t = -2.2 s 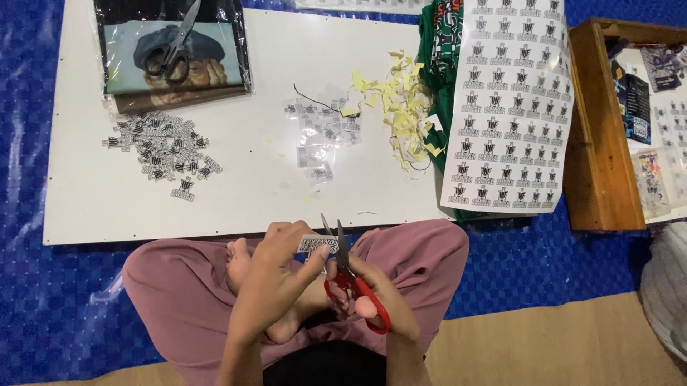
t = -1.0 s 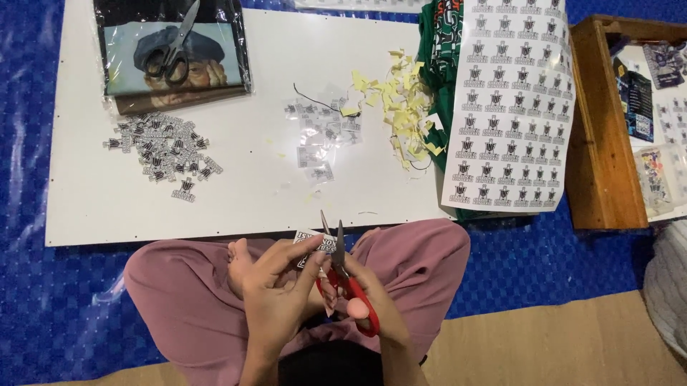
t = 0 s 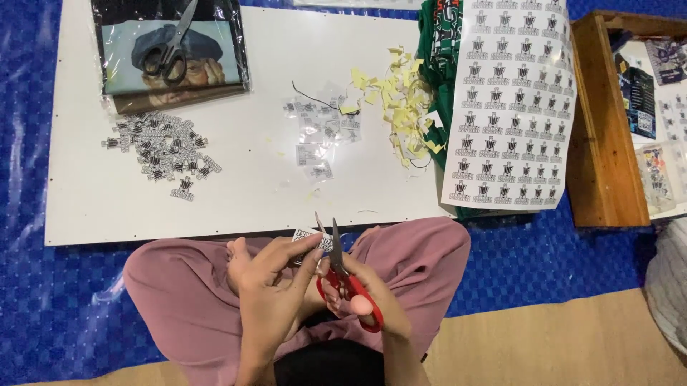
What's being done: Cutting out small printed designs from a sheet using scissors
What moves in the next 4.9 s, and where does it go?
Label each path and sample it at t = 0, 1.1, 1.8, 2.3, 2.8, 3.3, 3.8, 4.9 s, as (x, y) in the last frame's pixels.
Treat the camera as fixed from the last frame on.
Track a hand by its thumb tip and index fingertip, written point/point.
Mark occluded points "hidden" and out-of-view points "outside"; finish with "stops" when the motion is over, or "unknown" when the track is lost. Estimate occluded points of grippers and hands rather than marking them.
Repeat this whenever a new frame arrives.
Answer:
red-handled scissors: (340, 276) (343, 276) (342, 281) (345, 285) stops
small black-and-white logo sticker: (312, 243) (318, 249) (321, 268) (326, 273) (330, 275) (330, 278) (331, 280) (319, 278)
left hand: (322, 260)/(321, 242) (327, 267)/(327, 248) (328, 273)/(307, 255) (332, 276)/(309, 267) (336, 281)/(312, 276) (335, 283)/(310, 276) (336, 285)/(310, 278) (323, 283)/(301, 265)
right hand: (355, 299)/(318, 273) (352, 303)/(314, 261) (357, 315)/(328, 260) (340, 304)/(325, 268) (337, 299)/(321, 277) (346, 308)/(320, 277) (334, 305)/(322, 279) (334, 310)/(317, 279)

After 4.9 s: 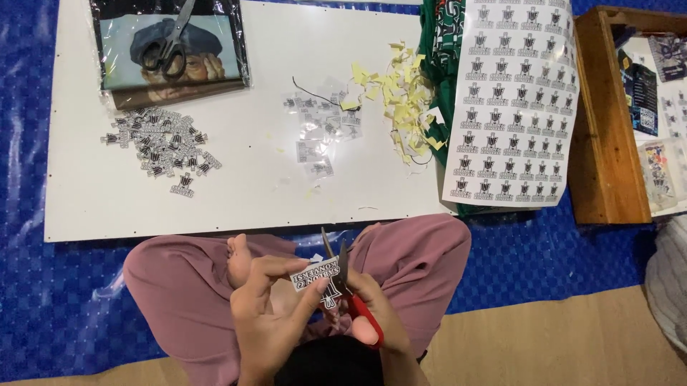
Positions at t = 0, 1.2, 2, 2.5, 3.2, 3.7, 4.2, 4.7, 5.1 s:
red-handled scissors: (346, 291) (341, 294) (342, 294) (345, 297) (347, 299) (348, 299) (352, 300) stops
small black-and-white logo sticker: (319, 280) (312, 276) (317, 278) (321, 284) (326, 289) (329, 289) (337, 292) (332, 293) (331, 293)
left hand: (322, 284)/(300, 266) (320, 274)/(310, 275) (323, 278)/(315, 275) (327, 278)/(318, 283) (330, 285)/(320, 296) (331, 284)/(322, 298) (336, 289)/(330, 299) (330, 291)/(324, 303) (328, 290)/(318, 306)
right hand: (334, 312)/(317, 279) (358, 322)/(315, 276) (335, 303)/(314, 282) (349, 321)/(327, 275) (352, 328)/(328, 280) (368, 332)/(322, 282) (378, 340)/(329, 288) (373, 341)/(329, 283) (371, 343)/(337, 285)

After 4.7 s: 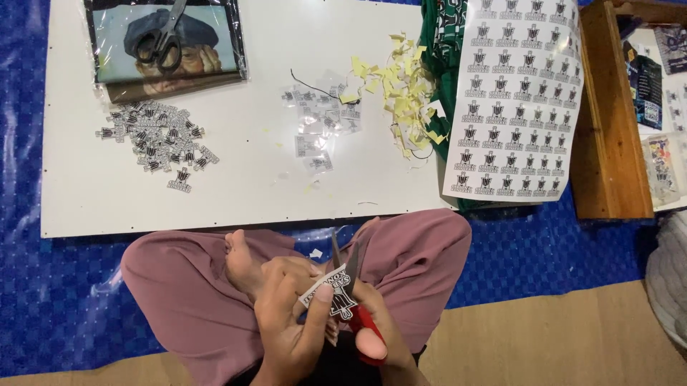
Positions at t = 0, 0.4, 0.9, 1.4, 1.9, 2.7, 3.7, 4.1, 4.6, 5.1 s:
red-handled scissors: (351, 299) (350, 302) (345, 305) (338, 303) (350, 289) (338, 283) (339, 286) (339, 289) (340, 292) (339, 294)
small black-and-white logo sticker: (331, 293) (330, 294) (318, 292) (302, 286) (317, 262) (304, 247) (307, 253) stops
left hand: (329, 291)/(323, 303) (327, 290)/(316, 307) (315, 287)/(309, 290) (301, 276)/(290, 288) (349, 295)/(334, 251) (320, 252)/(329, 255) (323, 264)/(331, 262) (322, 266)/(332, 259) (322, 268)/(321, 288) (320, 268)/(325, 274)
right hand: (372, 342)/(328, 281) (370, 343)/(337, 283) (346, 328)/(318, 290) (328, 309)/(317, 314) (347, 319)/(323, 283) (341, 321)/(316, 250) (341, 319)/(310, 266) (333, 312)/(307, 278) (337, 313)/(313, 290) (330, 307)/(323, 306)

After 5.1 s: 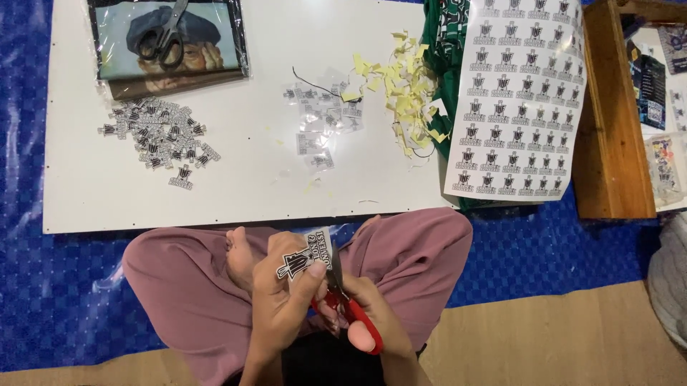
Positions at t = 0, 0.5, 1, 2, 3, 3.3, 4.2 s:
left hand: (320, 268)/(325, 273) (320, 270)/(322, 261) (322, 270)/(325, 265) (320, 271)/(322, 268) (325, 274)/(322, 279) (322, 276)/(321, 281) (319, 282)/(320, 281)
right hand: (330, 306)/(323, 305) (337, 298)/(314, 297) (353, 321)/(309, 290) (351, 322)/(318, 304) (340, 306)/(319, 304) (366, 332)/(327, 311) (379, 345)/(318, 312)

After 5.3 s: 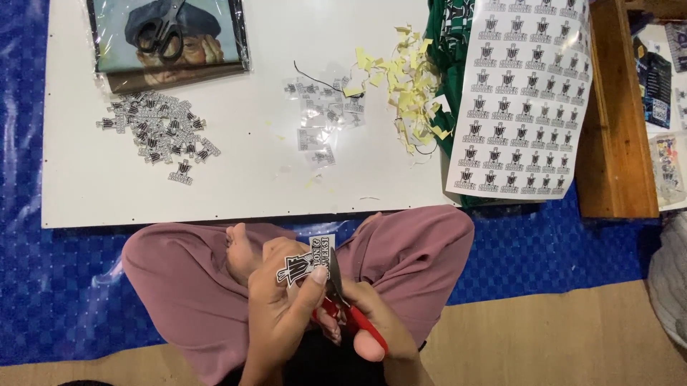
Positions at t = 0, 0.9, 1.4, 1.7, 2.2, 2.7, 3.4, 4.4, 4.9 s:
left hand: (322, 276)/(323, 269) (325, 280)/(324, 273) (327, 283)/(331, 275) (328, 283)/(334, 272) (325, 287)/(329, 282) (328, 276)/(328, 277) (329, 280)/(324, 288) (324, 275)/(323, 277) (324, 276)/(322, 264)
right hand: (373, 336)/(308, 293) (346, 320)/(313, 301) (354, 321)/(318, 304) (360, 325)/(318, 306) (373, 341)/(327, 312) (375, 340)/(311, 296) (377, 351)/(311, 298) (352, 316)/(322, 302) (343, 308)/(309, 288)

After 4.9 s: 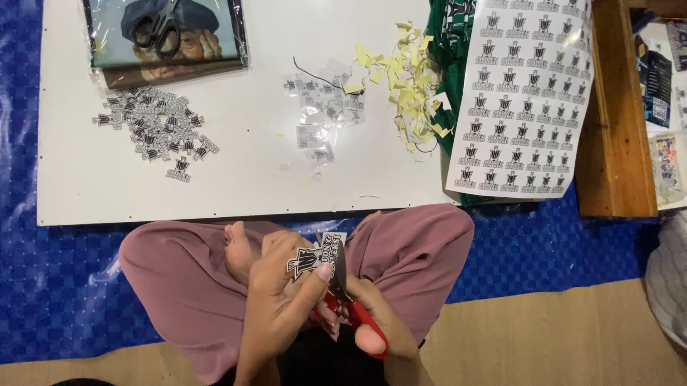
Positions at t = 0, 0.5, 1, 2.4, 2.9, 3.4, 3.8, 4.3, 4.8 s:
small black-and-white logo sticker: (319, 256) (318, 258) (319, 259) (315, 268) stops
left hand: (325, 275)/(323, 263) (327, 275)/(323, 268) (331, 277)/(330, 263) (326, 285)/(325, 296) (325, 286)/(321, 303) (331, 285)/(331, 292) (333, 284)/(335, 291) (336, 281)/(341, 285) (333, 283)/(339, 287)
right hand: (345, 307)/(310, 287) (344, 310)/(311, 295) (352, 315)/(312, 292) (361, 325)/(322, 305) (372, 340)/(324, 312) (375, 336)/(314, 301) (357, 321)/(317, 301) (348, 316)/(317, 297) (365, 334)/(320, 303)

